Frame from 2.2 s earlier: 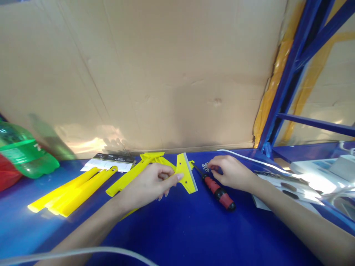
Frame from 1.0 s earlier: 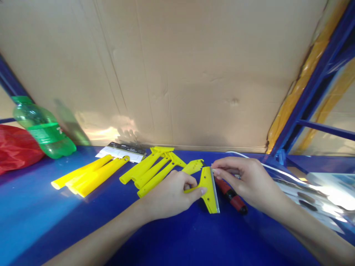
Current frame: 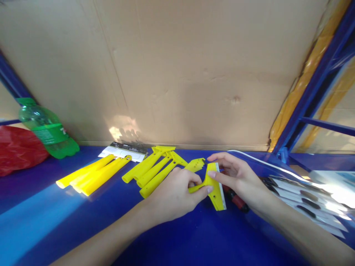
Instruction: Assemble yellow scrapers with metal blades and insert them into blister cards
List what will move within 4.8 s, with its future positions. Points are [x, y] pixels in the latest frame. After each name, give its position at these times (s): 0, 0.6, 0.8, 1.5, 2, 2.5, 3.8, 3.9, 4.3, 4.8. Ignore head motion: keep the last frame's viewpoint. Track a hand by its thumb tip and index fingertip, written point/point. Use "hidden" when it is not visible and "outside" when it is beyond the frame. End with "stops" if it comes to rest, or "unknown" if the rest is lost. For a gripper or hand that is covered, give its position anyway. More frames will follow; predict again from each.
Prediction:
left hand: [212, 186]/[195, 199] [213, 188]/[197, 201] [213, 189]/[199, 201] [212, 190]/[197, 201] [212, 190]/[196, 201] [209, 187]/[194, 199] [200, 195]/[211, 178] [201, 193]/[213, 177] [202, 192]/[214, 187] [203, 191]/[213, 187]
right hand: [207, 172]/[207, 162] [207, 174]/[206, 166] [208, 177]/[207, 168] [208, 177]/[210, 168] [206, 177]/[209, 168] [222, 152]/[221, 154] [211, 170]/[211, 165] stops

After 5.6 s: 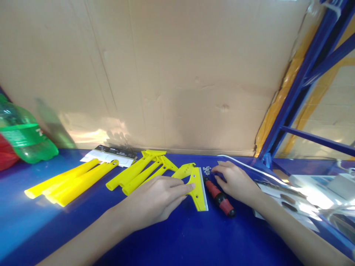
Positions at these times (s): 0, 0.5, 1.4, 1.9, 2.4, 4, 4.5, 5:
yellow scraper with metal blade: [195, 188] [196, 190] [188, 185] [188, 186] [187, 186] hidden [189, 187] [188, 186]
right hand: [218, 174]/[211, 174] [215, 175]/[213, 178] [199, 189]/[197, 195] [196, 194]/[191, 196] [198, 198]/[188, 199] [202, 203]/[200, 212] [193, 198]/[197, 209] [196, 204]/[195, 210]

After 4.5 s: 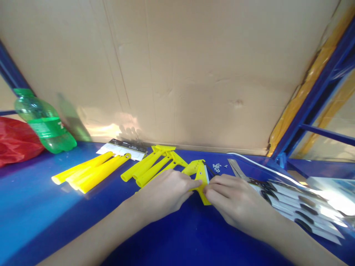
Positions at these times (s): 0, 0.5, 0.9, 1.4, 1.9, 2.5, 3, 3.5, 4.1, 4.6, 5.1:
yellow scraper with metal blade: [200, 183] [200, 182] [199, 181] [211, 184] [212, 183] [212, 185] [209, 185] [211, 185] [210, 184] [178, 183] [180, 189]
right hand: [207, 193]/[210, 204] [209, 199]/[208, 205] [218, 177]/[219, 176] [209, 185]/[212, 184] [209, 185]/[212, 182] [206, 187]/[214, 187] [209, 184]/[216, 185] [211, 186]/[215, 185] [217, 175]/[215, 182] [231, 163]/[227, 166] [225, 173]/[219, 172]

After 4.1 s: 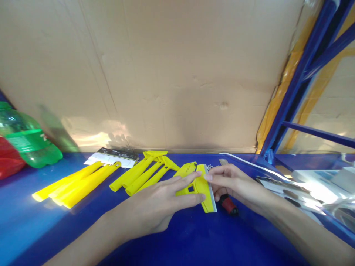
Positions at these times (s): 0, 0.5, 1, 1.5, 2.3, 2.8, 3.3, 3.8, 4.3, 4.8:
yellow scraper with metal blade: [198, 188] [166, 189] [170, 195] [173, 196] [172, 201] [174, 201] [173, 203] [172, 202] [172, 201] [168, 196]
left hand: [169, 198]/[205, 199] [185, 177]/[183, 162] [186, 181]/[182, 164] [191, 183]/[185, 166] [192, 185]/[187, 169] [192, 189]/[188, 170] [192, 191]/[189, 172] [191, 192]/[189, 172] [191, 189]/[187, 170] [185, 182]/[182, 166]
right hand: [202, 178]/[203, 184] [220, 164]/[217, 167] [216, 174]/[210, 174] [214, 175]/[209, 175] [204, 176]/[215, 176] [207, 176]/[210, 182] [205, 179]/[210, 182] [202, 182]/[208, 171] [201, 181]/[208, 176] [209, 175]/[221, 178]

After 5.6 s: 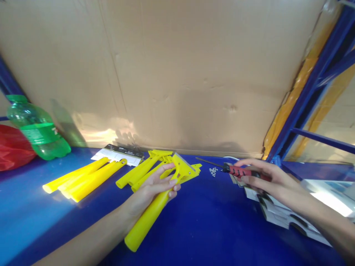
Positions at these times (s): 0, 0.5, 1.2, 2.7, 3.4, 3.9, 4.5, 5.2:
yellow scraper with metal blade: [162, 198] [160, 199] [160, 199] [161, 201] [163, 204] [163, 205] stops
red and black screwdriver: [237, 171] [236, 180] [237, 179] [239, 180] [226, 180] [227, 177] [232, 175] [229, 178]
left hand: [178, 181]/[174, 167] [177, 182]/[172, 168] [176, 181]/[172, 166] [179, 184]/[172, 169] [183, 181]/[175, 169] [184, 180]/[173, 168] [186, 186]/[177, 173] [185, 183]/[174, 169]
right hand: [236, 175]/[232, 168] [231, 183]/[229, 180] [232, 182]/[229, 179] [234, 182]/[229, 179] [231, 180]/[233, 167] [231, 176]/[232, 161] [234, 172]/[234, 162] [234, 164]/[229, 166]

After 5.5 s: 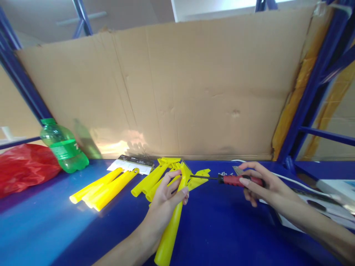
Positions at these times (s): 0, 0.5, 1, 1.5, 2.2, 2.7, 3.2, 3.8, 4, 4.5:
left hand: [192, 186]/[182, 174] [196, 187]/[185, 175] [196, 189]/[185, 175] [200, 188]/[188, 174] [195, 187]/[183, 172] [196, 186]/[184, 173] [194, 187]/[184, 174] stops
right hand: [240, 176]/[238, 169] [243, 170]/[242, 169] [244, 167]/[242, 171] [246, 166]/[243, 171] [240, 178]/[242, 172] [243, 178]/[244, 168] [245, 175]/[243, 167] [245, 167]/[244, 175] [241, 178]/[239, 174] [242, 173]/[238, 179]

